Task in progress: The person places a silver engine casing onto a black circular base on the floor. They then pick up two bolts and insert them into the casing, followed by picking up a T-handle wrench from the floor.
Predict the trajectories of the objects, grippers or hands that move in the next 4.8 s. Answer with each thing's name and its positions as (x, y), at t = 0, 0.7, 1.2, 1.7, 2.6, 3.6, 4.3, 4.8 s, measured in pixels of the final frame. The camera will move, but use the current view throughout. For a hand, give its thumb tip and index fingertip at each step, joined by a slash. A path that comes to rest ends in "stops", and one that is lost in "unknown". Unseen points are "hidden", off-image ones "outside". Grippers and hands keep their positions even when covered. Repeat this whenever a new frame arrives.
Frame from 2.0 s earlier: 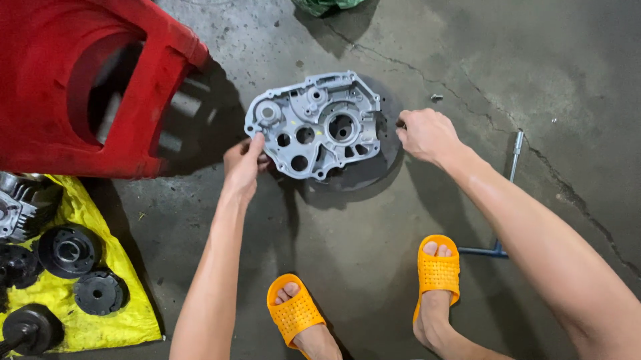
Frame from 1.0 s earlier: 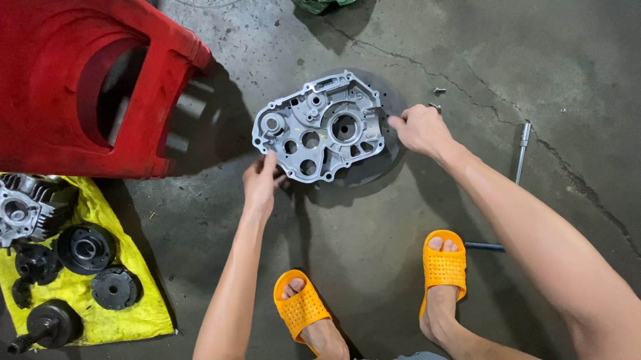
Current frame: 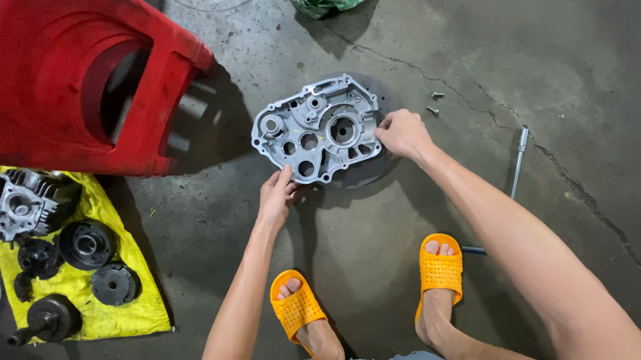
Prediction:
silver engine casing: (317, 129) (313, 136) (312, 134) (312, 138) (310, 143) (317, 127) (324, 123) (326, 120)
black circular base disc: (354, 139) (354, 139) (354, 139) (354, 139) (354, 139) (353, 144) (362, 138) (367, 136)
right hand: (381, 134)/(380, 135) (383, 129)/(384, 130) (387, 123)/(392, 125) (413, 114)/(415, 117) (424, 133)/(433, 123) (354, 200)/(358, 197) (340, 182)/(343, 174) (338, 176)/(341, 172)

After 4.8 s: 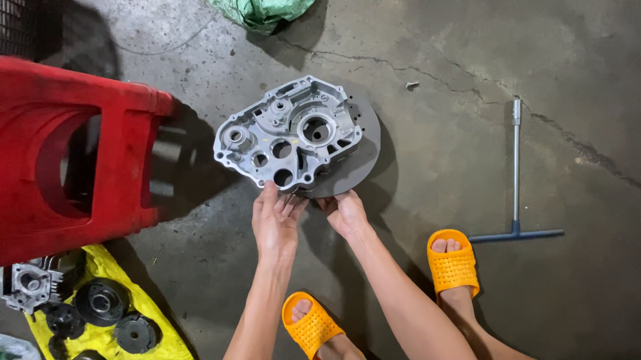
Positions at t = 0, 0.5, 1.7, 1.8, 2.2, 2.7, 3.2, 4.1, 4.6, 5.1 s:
left hand: (266, 181)/(269, 192) (264, 179)/(269, 188) (279, 188)/(276, 196) (279, 188)/(277, 198) (274, 186)/(276, 198) (273, 184)/(272, 195) (276, 189)/(272, 198) (278, 187)/(272, 195) (276, 190)/(270, 198) (271, 190)/(274, 191)

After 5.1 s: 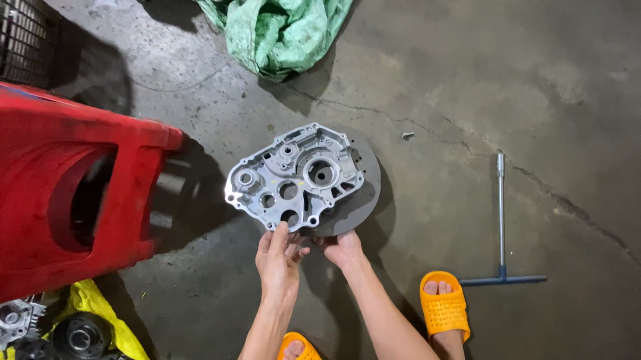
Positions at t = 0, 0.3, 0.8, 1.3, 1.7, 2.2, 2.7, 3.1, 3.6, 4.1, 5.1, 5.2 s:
silver engine casing: (294, 177) (294, 176) (295, 178) (286, 174) (282, 177) (303, 179) (303, 179) (287, 185) (279, 197) (283, 198) (278, 189) (274, 197)
black circular base disc: (330, 184) (330, 184) (331, 183) (318, 186) (310, 190) (299, 212) (299, 212) (300, 214) (318, 221) (313, 217) (293, 223) (293, 223)
left hand: (280, 226)/(282, 226) (279, 226)/(282, 225) (280, 226)/(282, 224) (258, 210)/(252, 205) (239, 202)/(241, 201) (234, 198)/(215, 190) (243, 229)/(225, 211) (284, 215)/(280, 202) (343, 174)/(328, 170) (344, 167)/(336, 166) (334, 163)/(328, 162) (331, 167)/(326, 166)
right hand: (334, 215)/(327, 212) (334, 216)/(328, 214) (333, 219)/(325, 217) (383, 181)/(382, 183) (360, 173)/(364, 169) (337, 255)/(337, 256) (394, 222)/(394, 220) (344, 216)/(343, 210) (347, 210)/(342, 208) (349, 221)/(345, 218) (357, 213)/(351, 210) (375, 203)/(369, 197)

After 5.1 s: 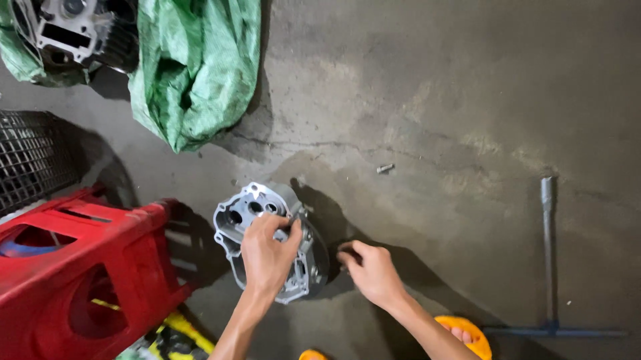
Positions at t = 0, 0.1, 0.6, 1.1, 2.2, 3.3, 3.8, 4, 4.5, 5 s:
silver engine casing: (266, 240) (266, 246) (275, 238) (290, 242) (270, 222) (268, 221) (265, 221) (263, 222) (264, 222) (258, 220)
small silver bolt: (385, 168) (385, 168) (387, 175) (401, 225) (331, 228) hidden hidden hidden hidden hidden
left hand: (297, 228)/(290, 229) (297, 230)/(290, 231) (301, 239)/(290, 235) (265, 290)/(260, 279) (308, 284)/(278, 282) (301, 284)/(279, 264) (301, 278)/(279, 259) (301, 279)/(280, 259) (304, 272)/(273, 249) (297, 232)/(281, 227)
right hand: (347, 260)/(344, 251) (364, 250)/(360, 239) (395, 176)/(392, 165) (406, 236)/(402, 216) (334, 225)/(337, 224) (320, 222)/(323, 221) (311, 220)/(313, 215) (313, 221)/(314, 215) (310, 228)/(304, 218) (305, 222)/(301, 214)

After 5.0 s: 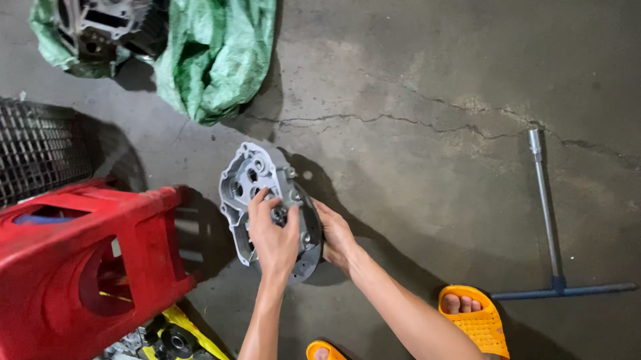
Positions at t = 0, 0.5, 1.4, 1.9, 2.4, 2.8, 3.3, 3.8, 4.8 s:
silver engine casing: (263, 205) (268, 190) (269, 195) (268, 196) (269, 194) (267, 195) (266, 198) (257, 202) (257, 202)
black circular base disc: (303, 235) (314, 208) (315, 210) (316, 213) (316, 212) (315, 211) (311, 210) (282, 218) (281, 217)

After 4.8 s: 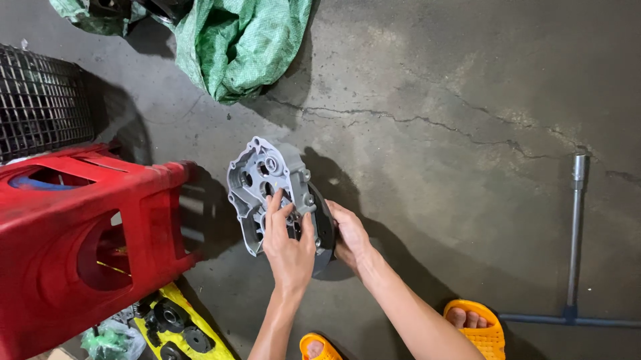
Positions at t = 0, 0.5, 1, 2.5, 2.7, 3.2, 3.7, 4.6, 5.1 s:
silver engine casing: (271, 198) (273, 197) (272, 200) (264, 221) (225, 241) (203, 227) (236, 229) (254, 231) (243, 252)
black circular base disc: (317, 229) (317, 228) (319, 229) (292, 253) (267, 271) (244, 251) (261, 229) (299, 241) (293, 247)
left hand: (306, 213)/(293, 205) (309, 211)/(296, 203) (309, 213)/(294, 206) (273, 349)/(266, 328) (275, 356)/(266, 338) (297, 328)/(291, 312) (246, 293)/(250, 272) (275, 295)/(277, 276) (283, 300)/(280, 284)
right hand: (321, 204)/(316, 201) (323, 201)/(319, 202) (324, 199)/(319, 205) (293, 242)/(296, 213) (237, 271)/(233, 223) (223, 254)/(188, 213) (290, 250)/(236, 228) (319, 258)/(274, 252) (288, 287)/(259, 279)

